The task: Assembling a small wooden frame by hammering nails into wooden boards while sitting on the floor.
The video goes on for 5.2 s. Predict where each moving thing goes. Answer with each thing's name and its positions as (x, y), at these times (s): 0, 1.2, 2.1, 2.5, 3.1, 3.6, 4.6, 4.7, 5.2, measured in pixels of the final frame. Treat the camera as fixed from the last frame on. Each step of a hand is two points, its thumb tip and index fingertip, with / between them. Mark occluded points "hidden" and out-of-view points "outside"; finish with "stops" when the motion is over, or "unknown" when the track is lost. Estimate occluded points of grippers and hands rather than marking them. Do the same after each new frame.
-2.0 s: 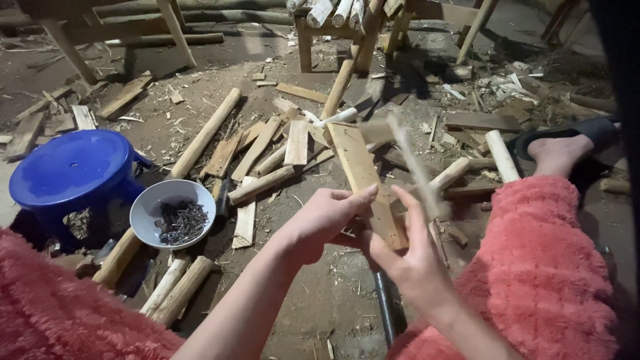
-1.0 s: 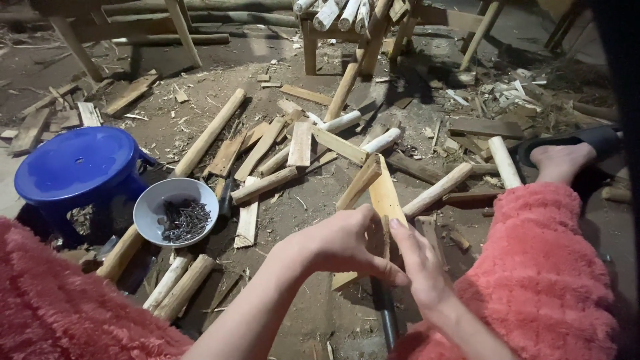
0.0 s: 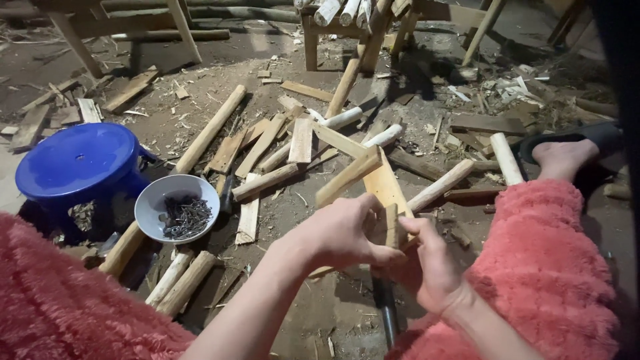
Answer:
small wooden frame: (365, 205) (347, 250) (345, 254) (336, 207) (278, 212) (285, 247) (296, 234) (294, 236) (299, 215)
black-handled claw hammer: (384, 296) (384, 296) (384, 296) (384, 296) (378, 262) (419, 228) (381, 220) (380, 220) (388, 224)
left hand: (390, 264)/(371, 232) (385, 204)/(361, 256) (390, 219)/(357, 260) (382, 252)/(357, 213) (319, 221)/(309, 207) (315, 261)/(314, 241) (312, 271)/(315, 242) (308, 271)/(313, 245) (310, 241)/(317, 219)
right hand: (403, 220)/(387, 232) (393, 238)/(400, 204) (398, 235)/(386, 221) (417, 219)/(389, 221) (376, 296)/(388, 295) (396, 236)/(401, 240) (376, 239)/(380, 263) (375, 243)/(380, 265) (387, 241)/(389, 260)

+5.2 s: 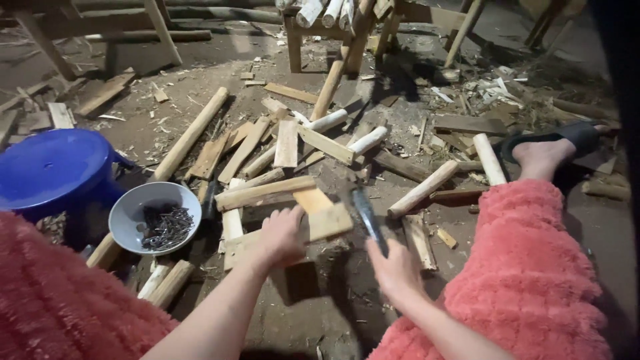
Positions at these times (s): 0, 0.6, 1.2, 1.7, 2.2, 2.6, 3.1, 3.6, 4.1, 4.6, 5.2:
small wooden frame: (282, 218) (323, 226) (338, 257) (334, 255) (343, 280) (344, 289) (330, 280) (310, 234) (283, 231) (281, 226) (299, 239)
black-handled claw hammer: (370, 225) (365, 284) (365, 284) (365, 284) (365, 284) (365, 284) (365, 284) (365, 284) (365, 284) (365, 260) (372, 211)
left hand: (294, 244)/(301, 222) (339, 224)/(340, 210) (353, 216)/(347, 230) (344, 227)/(345, 232) (378, 267)/(333, 229) (347, 239)/(332, 234) (313, 222)/(312, 222) (318, 175)/(320, 171) (251, 181)/(257, 199) (244, 240)/(233, 245) (271, 282)/(276, 285)
right hand: (371, 241)/(373, 260) (372, 173)/(385, 171) (354, 214)/(342, 197) (347, 216)/(345, 184) (349, 202)/(338, 210) (343, 216)/(356, 232) (378, 206)/(372, 234) (356, 172)/(350, 171) (381, 216)/(391, 206) (367, 289)/(381, 270) (372, 218)/(368, 201)

